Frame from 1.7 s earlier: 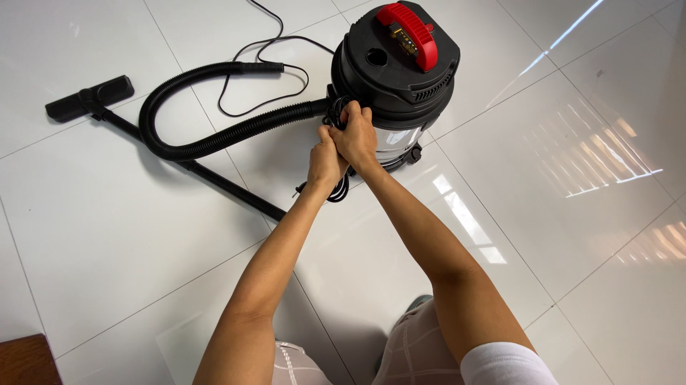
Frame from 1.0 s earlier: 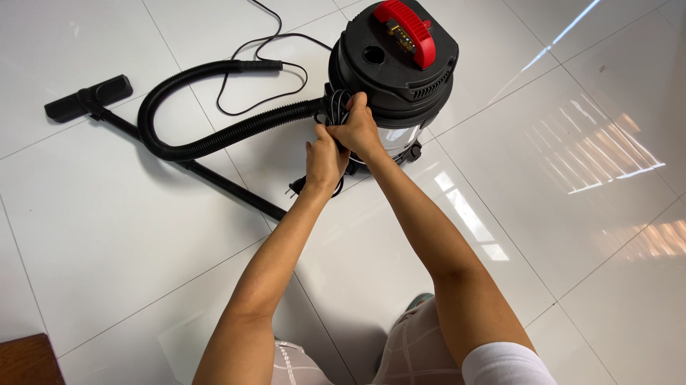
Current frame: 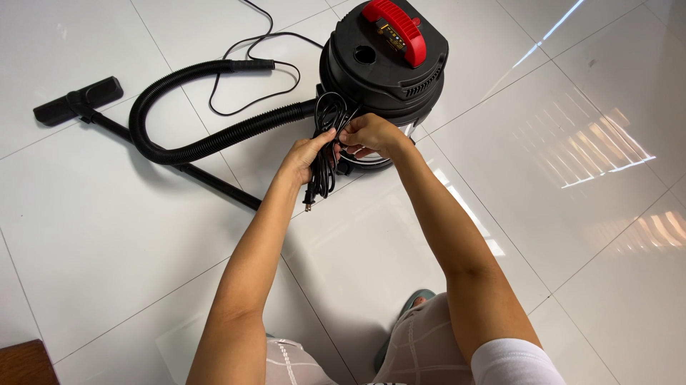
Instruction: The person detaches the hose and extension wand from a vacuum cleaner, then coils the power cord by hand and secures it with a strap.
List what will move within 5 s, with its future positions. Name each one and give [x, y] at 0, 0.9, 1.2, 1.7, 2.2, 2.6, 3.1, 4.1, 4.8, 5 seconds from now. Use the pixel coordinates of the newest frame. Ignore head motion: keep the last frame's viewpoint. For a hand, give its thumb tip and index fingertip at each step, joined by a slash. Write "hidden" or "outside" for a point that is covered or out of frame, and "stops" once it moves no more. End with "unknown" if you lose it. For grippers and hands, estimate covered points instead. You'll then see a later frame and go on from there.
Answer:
left hand: [337, 133]/[339, 144] [329, 127]/[332, 141] [335, 130]/[340, 146] [313, 125]/[322, 146] [320, 123]/[310, 135] [323, 137]/[310, 131] [314, 128]/[313, 152] [308, 126]/[303, 123] [311, 130]/[310, 125] [312, 130]/[311, 125]
right hand: [340, 138]/[343, 142] [339, 135]/[339, 138] [342, 132]/[340, 140] [354, 123]/[349, 126] [327, 129]/[322, 115] [317, 127]/[314, 122] [320, 118]/[316, 115] [311, 126]/[307, 121] [314, 121]/[313, 117] [314, 121]/[312, 115]

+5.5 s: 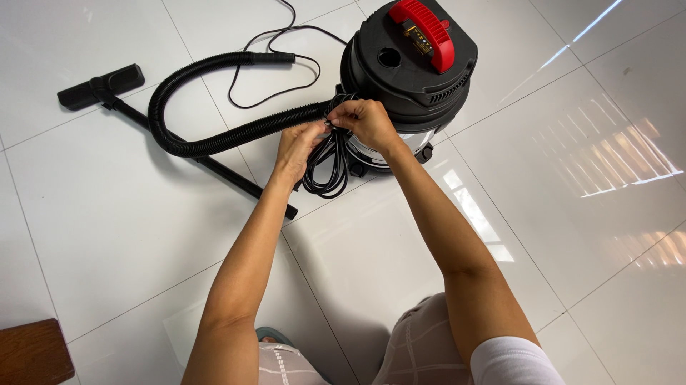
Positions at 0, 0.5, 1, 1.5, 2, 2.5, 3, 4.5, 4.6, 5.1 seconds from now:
coiled black power cord: [333, 149] [333, 149] [327, 149] [322, 148] [327, 140] [338, 146] [340, 142] [413, 149] stops
black ribbed vacuum hose: [169, 144] [169, 144] [169, 144] [169, 144] [169, 144] [169, 144] [169, 144] [114, 143] [111, 147] [144, 187]
canister vacuum cleaner with red handle: [406, 79] [406, 79] [406, 79] [406, 79] [406, 79] [406, 79] [406, 79] [406, 79] [383, 95] [430, 95]
left hand: [325, 127]/[329, 125] [323, 127]/[328, 130] [325, 130]/[331, 133] [325, 133]/[331, 139] [325, 132]/[328, 134] [340, 150]/[341, 140] [352, 160]/[345, 147] [172, 145]/[218, 158] [138, 149]/[199, 159] [110, 164]/[156, 169]
right hand: [333, 120]/[331, 118] [331, 125]/[330, 125] [334, 122]/[332, 125] [334, 131]/[336, 132] [342, 115]/[344, 112] [337, 137]/[349, 143] [355, 148]/[352, 142] [261, 176]/[243, 122] [267, 186]/[247, 153] [336, 208]/[308, 197]

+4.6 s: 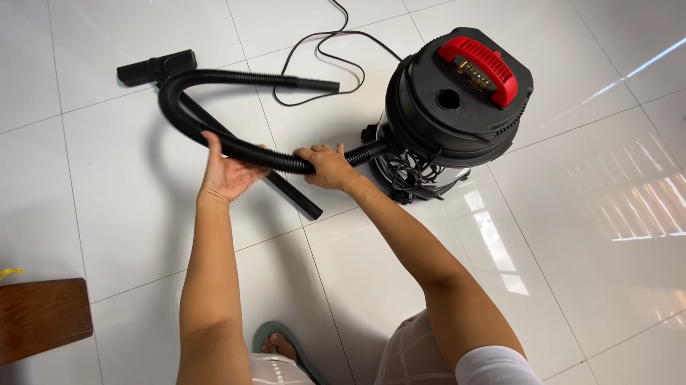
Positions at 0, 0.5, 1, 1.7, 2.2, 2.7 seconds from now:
black ribbed vacuum hose: [190, 127] [211, 168] [214, 112] [304, 187] [299, 132] [289, 123]
canister vacuum cleaner with red handle: [451, 109] [492, 114] [513, 101] [513, 101] [513, 101] [515, 90]
left hand: [202, 131]/[253, 147] [173, 142]/[210, 151] [218, 106]/[224, 90] [303, 179]/[302, 124] [343, 100]/[324, 95] [327, 86]/[310, 78]
right hand: [312, 182]/[298, 147] [375, 212]/[348, 198] [339, 144]/[338, 141] [380, 66]/[373, 77] [384, 80]/[381, 98] [495, 94]/[531, 70]

